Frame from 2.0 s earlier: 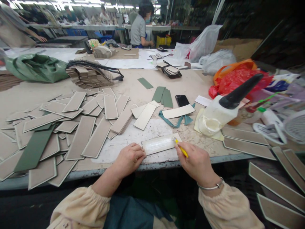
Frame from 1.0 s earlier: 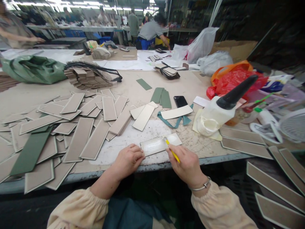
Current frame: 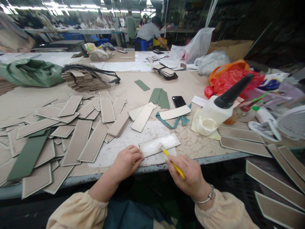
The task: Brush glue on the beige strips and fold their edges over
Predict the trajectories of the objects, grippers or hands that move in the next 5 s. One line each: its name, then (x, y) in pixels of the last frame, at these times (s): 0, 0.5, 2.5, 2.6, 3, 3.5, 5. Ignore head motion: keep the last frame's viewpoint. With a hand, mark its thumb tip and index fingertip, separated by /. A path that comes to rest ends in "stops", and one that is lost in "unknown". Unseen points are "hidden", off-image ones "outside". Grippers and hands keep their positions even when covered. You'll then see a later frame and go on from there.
yellow-handled glue brush: (173, 163) (180, 155) hidden (192, 141) (191, 137) (201, 135) (186, 139)
left hand: (143, 158)/(142, 160) (143, 158)/(142, 160) (143, 158)/(141, 160) (140, 152)/(140, 151) (129, 136)/(132, 132) (132, 134)/(134, 131) (107, 124)/(105, 122)
right hand: (171, 163)/(168, 159) (175, 156)/(173, 153) unknown

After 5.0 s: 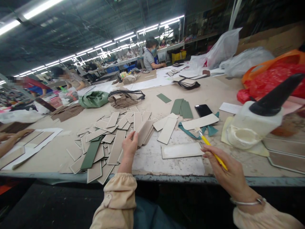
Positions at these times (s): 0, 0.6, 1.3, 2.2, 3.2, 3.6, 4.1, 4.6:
yellow-handled glue brush: (213, 149) (215, 145) (215, 140) (213, 145) (208, 148) stops
beige strip: (143, 132) (187, 151) (185, 148) (184, 156) (182, 157) stops
left hand: (137, 134)/(135, 132) (171, 163)/(174, 153) (164, 157)/(164, 147) (160, 163)/(163, 156) (164, 167)/(166, 168) stops
right hand: (207, 156)/(204, 148) (206, 149)/(208, 147) (207, 143)/(207, 142) (205, 150)/(207, 149) (202, 151)/(201, 150) stops

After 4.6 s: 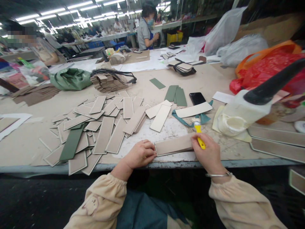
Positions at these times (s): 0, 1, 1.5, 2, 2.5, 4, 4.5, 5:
yellow-handled glue brush: (200, 135) (198, 135) (198, 135) (199, 133) (177, 145) (229, 132) stops
cream backing strip: (176, 151) (176, 151) (176, 151) (176, 151) (176, 151) (178, 145) (185, 142) (189, 147)
beige strip: (175, 144) (175, 145) (174, 146) (174, 146) (177, 145) (178, 145) (186, 141) (189, 146)
left hand: (156, 155)/(156, 157) (156, 155)/(156, 157) (157, 155)/(156, 157) (157, 154)/(157, 157) (157, 154)/(157, 157) (168, 152)/(164, 141) (177, 145)/(172, 148) (180, 150)/(171, 156)
right hand: (195, 139)/(193, 138) (194, 140)/(191, 138) (194, 140)/(191, 139) (194, 140)/(192, 140) (174, 155)/(172, 153) (213, 140)/(213, 135) (213, 135)/(215, 126) (217, 134)/(212, 136)

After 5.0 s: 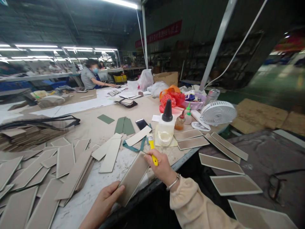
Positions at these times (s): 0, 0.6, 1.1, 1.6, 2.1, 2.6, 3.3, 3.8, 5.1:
yellow-handled glue brush: (153, 151) (152, 152) (149, 155) (145, 159) (148, 156) (176, 138) (171, 135) (174, 140) (139, 166)
cream backing strip: (133, 177) (134, 180) (130, 181) (17, 178) (29, 175) stops
beige strip: (133, 177) (134, 180) (130, 180) (17, 178) (29, 175) stops
cream backing strip: (111, 155) (111, 155) (111, 155) (111, 155) (112, 153) (123, 166) (137, 172) stops
left hand: (126, 186)/(124, 196) (119, 200)/(115, 208) (107, 201)/(103, 213) outside/(28, 189) (116, 169)/(109, 163) (110, 186)/(115, 180) (124, 193)/(127, 190) (115, 195)/(120, 196) (117, 199)/(121, 198)
right hand: (146, 156)/(146, 158) (146, 157)/(146, 159) (143, 161)/(144, 159) (140, 168)/(139, 166) (145, 165)/(141, 158) (176, 135)/(173, 139) (169, 132)/(167, 136) (175, 135)/(173, 140) (150, 152)/(144, 161)

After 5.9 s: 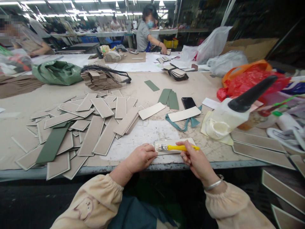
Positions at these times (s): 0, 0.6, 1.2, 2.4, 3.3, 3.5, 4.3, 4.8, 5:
yellow-handled glue brush: (177, 148) (192, 146) (216, 144) (206, 147) (178, 148) (186, 147) (219, 147) (223, 144) (219, 140)
left hand: (156, 156)/(158, 157) (156, 156)/(157, 158) (157, 156)/(156, 158) (157, 156)/(156, 159) (157, 155)/(155, 159) (156, 155)/(154, 159) (157, 155)/(154, 159) (154, 155)/(156, 141) (158, 157)/(162, 137)
right hand: (185, 141)/(177, 144) (192, 141)/(191, 143) (216, 139)/(214, 141) (207, 141)/(205, 145) (178, 147)/(175, 146) (186, 146)/(183, 145) (218, 142)/(215, 145) (224, 139)/(221, 140) (226, 136)/(221, 137)

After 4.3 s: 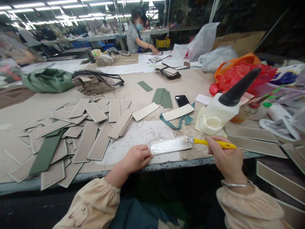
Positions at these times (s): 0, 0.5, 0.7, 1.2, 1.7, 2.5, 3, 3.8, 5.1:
yellow-handled glue brush: (210, 142) (214, 139) (210, 136) (219, 130) (226, 132) (214, 131) (215, 128) (166, 130) (161, 136)
cream backing strip: (171, 145) (171, 145) (171, 145) (172, 145) (169, 143) (163, 144) stops
strip with cream and green sides: (146, 111) (146, 111) (146, 111) (146, 111) (146, 111) (147, 110) (151, 107) (148, 147) (157, 150)
left hand: (151, 155)/(149, 159) (149, 155)/(150, 142) (153, 158)/(155, 137) (152, 156)/(159, 135) (152, 153)/(158, 129) (141, 121)/(140, 112) (140, 113)/(140, 111) (142, 145)/(151, 136) (145, 158)/(149, 155)
right hand: (208, 138)/(207, 141) (214, 134)/(211, 136) (215, 132)/(211, 132) (234, 128)/(223, 129) (243, 129)/(230, 130) (227, 128)/(217, 129) (218, 128)/(212, 125) (156, 150)/(162, 145) (161, 146)/(164, 149)

